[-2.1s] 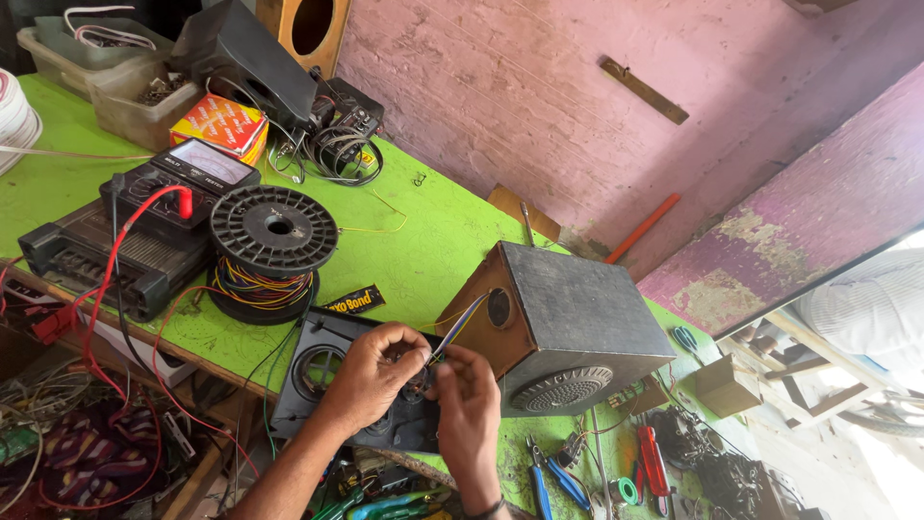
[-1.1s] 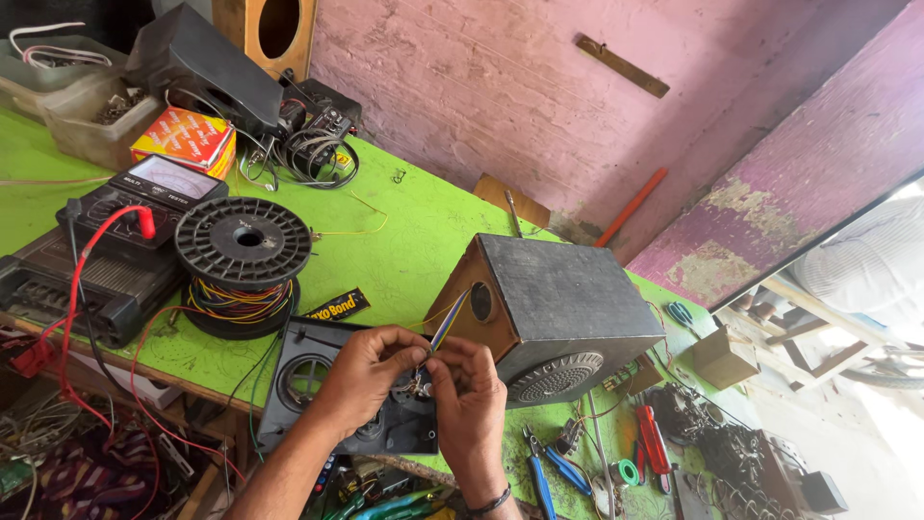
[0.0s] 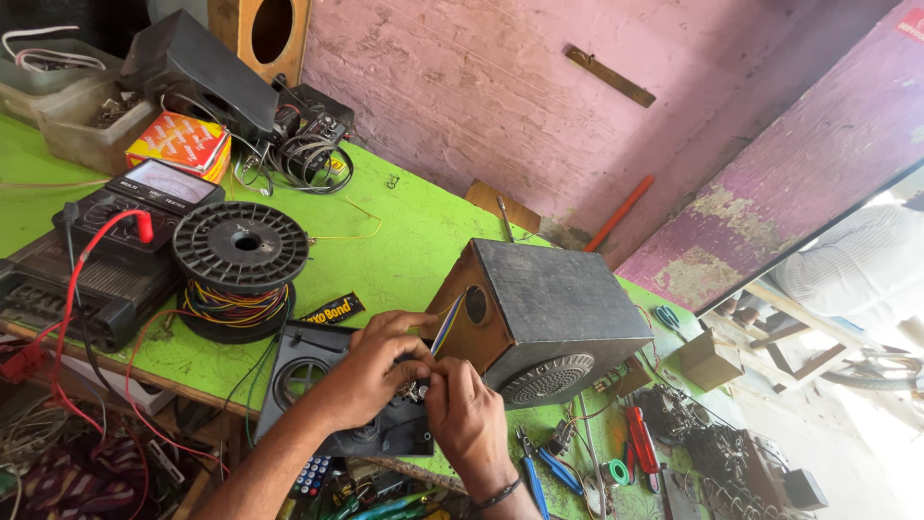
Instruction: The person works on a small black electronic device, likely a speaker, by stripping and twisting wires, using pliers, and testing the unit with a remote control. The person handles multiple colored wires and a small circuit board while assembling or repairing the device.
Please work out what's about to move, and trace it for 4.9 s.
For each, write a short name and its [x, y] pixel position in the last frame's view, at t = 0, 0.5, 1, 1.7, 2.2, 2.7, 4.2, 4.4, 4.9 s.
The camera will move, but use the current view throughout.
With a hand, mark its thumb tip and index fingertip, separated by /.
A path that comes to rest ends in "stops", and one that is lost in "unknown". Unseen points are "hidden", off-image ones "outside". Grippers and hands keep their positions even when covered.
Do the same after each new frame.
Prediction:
multicolored ribbon wire bundle: [446, 326] [440, 329] [420, 336] [436, 335] [438, 331] [438, 331] [420, 334] [420, 335] [410, 334]
soldering iron with dark blue handle: hidden hidden outside [493, 509] [474, 511] [479, 510] outside stops
left hand: [426, 377]/[425, 369] [410, 391]/[418, 377] [438, 389]/[448, 374] [417, 391]/[419, 377] [421, 393]/[428, 378] [420, 394]/[427, 379] [407, 398]/[397, 361] [408, 405]/[393, 367] [388, 386]/[376, 377]
right hand: [439, 376]/[444, 371] [436, 393]/[429, 399] outside [521, 504]/[529, 499] [506, 498]/[517, 499] [519, 498]/[532, 503] outside [457, 508]/[469, 480] [399, 416]/[416, 376]

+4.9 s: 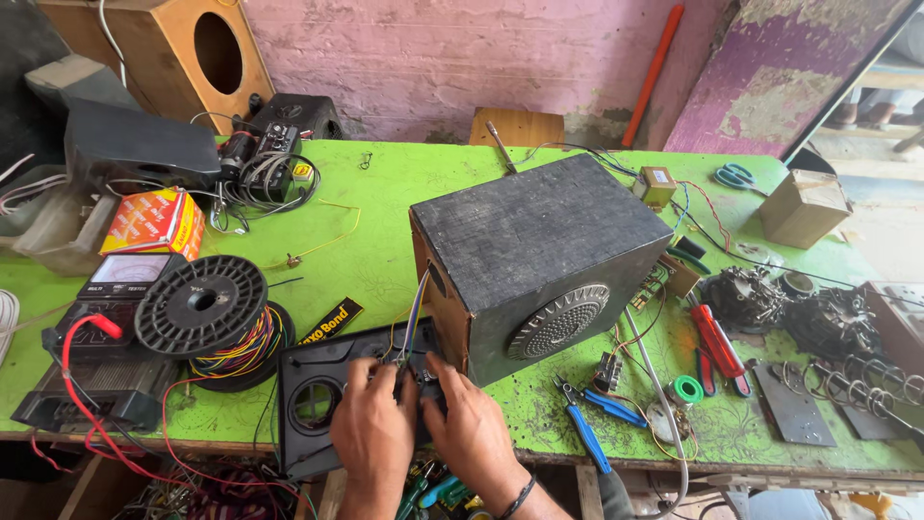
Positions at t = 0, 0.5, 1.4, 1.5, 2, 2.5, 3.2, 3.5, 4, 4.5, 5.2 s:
left hand: [409, 379]/[395, 374] [393, 372]/[401, 372] [397, 378]/[401, 374] [395, 380]/[400, 376] [396, 382]/[399, 373] [397, 380]/[402, 373] [399, 384]/[403, 380] [395, 385]/[400, 379] stops
right hand: [428, 404]/[434, 359] [412, 385]/[415, 365] [407, 398]/[415, 376] [408, 398]/[414, 377] [408, 399]/[412, 378] [416, 402]/[423, 397] [425, 404]/[429, 397] [422, 403]/[431, 403] [418, 407]/[428, 399] stops

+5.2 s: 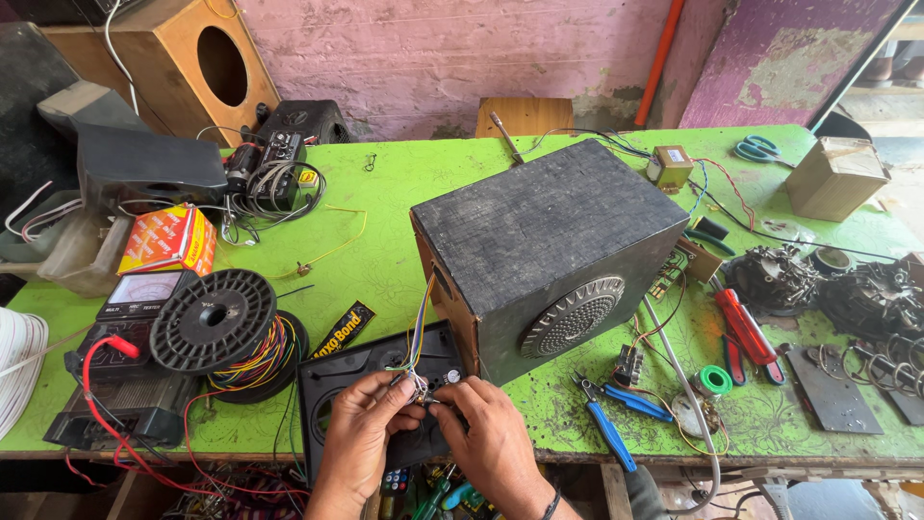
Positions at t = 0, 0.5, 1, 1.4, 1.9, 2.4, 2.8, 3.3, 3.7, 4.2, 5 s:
multicolored ribbon wire bundle: [417, 331] [416, 329] [417, 329] [427, 326] [429, 312] [430, 310] [427, 308] [434, 309] [432, 313] [423, 318] [434, 299]
left hand: [405, 385]/[411, 382] [406, 386]/[412, 381] [407, 383]/[412, 380] [417, 388]/[417, 383] [414, 373]/[412, 349] [422, 360]/[409, 362] [425, 367]/[418, 354] [418, 358]/[411, 352] [409, 363]/[408, 354] [408, 365]/[408, 356] [431, 361]/[435, 356]
right hand: [435, 414]/[442, 401] [434, 413]/[439, 401] [436, 413]/[444, 403] [443, 394]/[434, 366] [427, 369]/[427, 358] [443, 359]/[451, 359] [438, 363]/[438, 353] [459, 360]/[462, 354] [475, 352]/[475, 339] [448, 371]/[436, 352] [431, 354]/[435, 346]

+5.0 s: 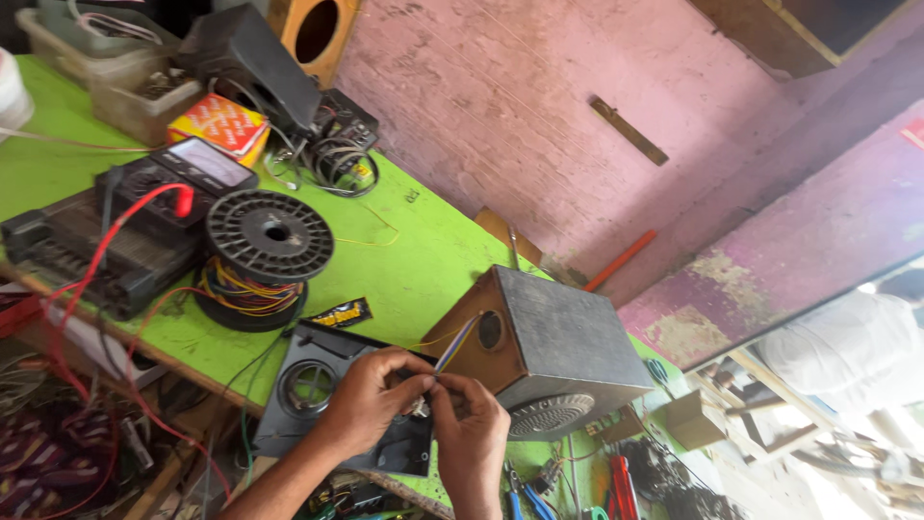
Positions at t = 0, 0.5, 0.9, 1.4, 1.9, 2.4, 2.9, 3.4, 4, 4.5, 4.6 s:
multicolored ribbon wire bundle: [453, 345] [448, 349] [443, 352] [438, 356] [447, 357] [437, 353] stops
right hand: [435, 386]/[438, 381] [408, 440]/[409, 419] [397, 430]/[405, 416] [419, 416]/[415, 415] [426, 423]/[434, 411] [420, 426]/[426, 407] [408, 415]/[414, 404] [422, 416]/[419, 412] [407, 418]/[403, 426] [408, 429]/[425, 411] [398, 429]/[419, 405]

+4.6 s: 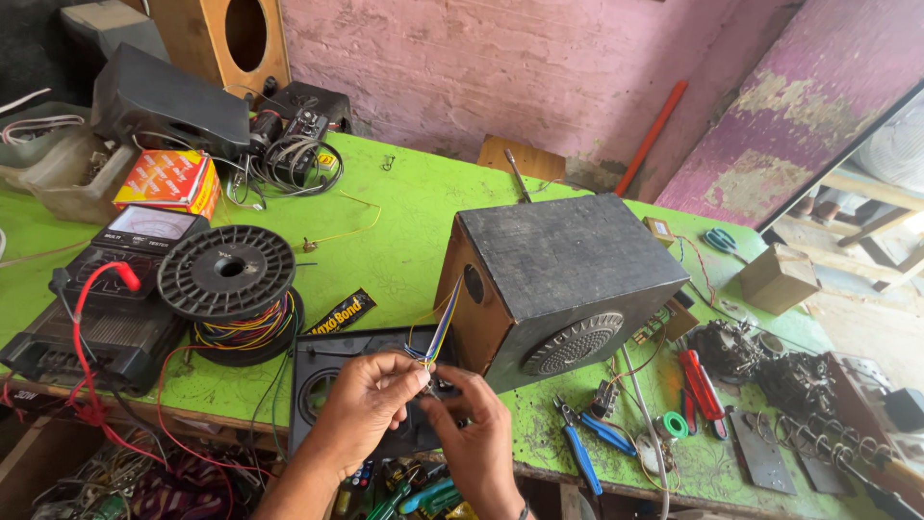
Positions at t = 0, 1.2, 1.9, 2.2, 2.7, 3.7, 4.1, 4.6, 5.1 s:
multicolored ribbon wire bundle: [442, 325] [434, 326] [438, 326] [437, 326] [436, 325] [448, 306] stops
right hand: [428, 403]/[441, 373] [429, 406]/[427, 383] [441, 387]/[434, 417] [438, 409]/[441, 410] [438, 405]/[442, 416] [432, 363]/[422, 335] [429, 357]/[425, 343] [431, 364]/[427, 349] [445, 365]/[433, 338]

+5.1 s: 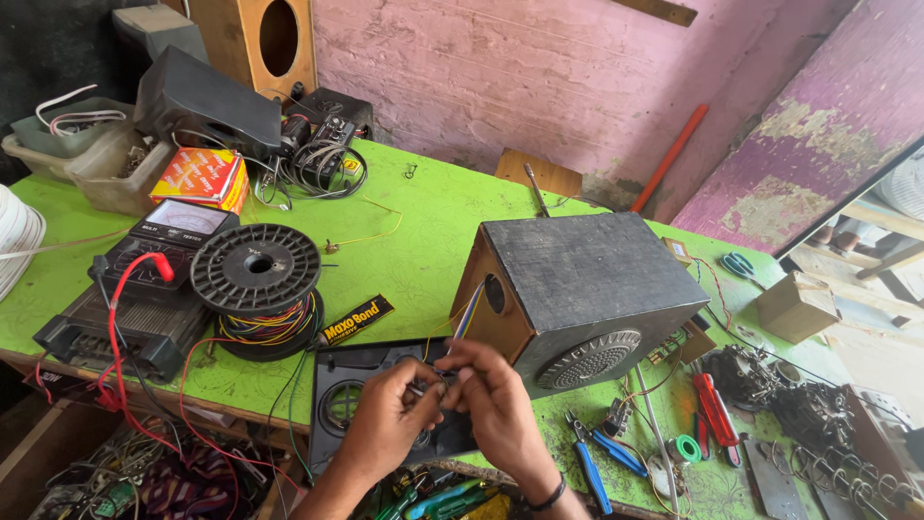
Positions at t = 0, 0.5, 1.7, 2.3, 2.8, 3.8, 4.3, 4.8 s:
left hand: [443, 388]/[440, 386] [432, 359]/[436, 345] [431, 359]/[433, 354] [438, 361]/[435, 356] [444, 368]/[440, 364] [453, 368]/[449, 360] [451, 363]/[445, 354] [448, 364]/[441, 352]
right hand: [460, 374]/[450, 346] [461, 376]/[460, 358] [484, 373]/[489, 348] [450, 373]/[453, 362] [449, 372]/[452, 360] [462, 372]/[465, 367] [463, 372]/[462, 363] [471, 374]/[473, 361]

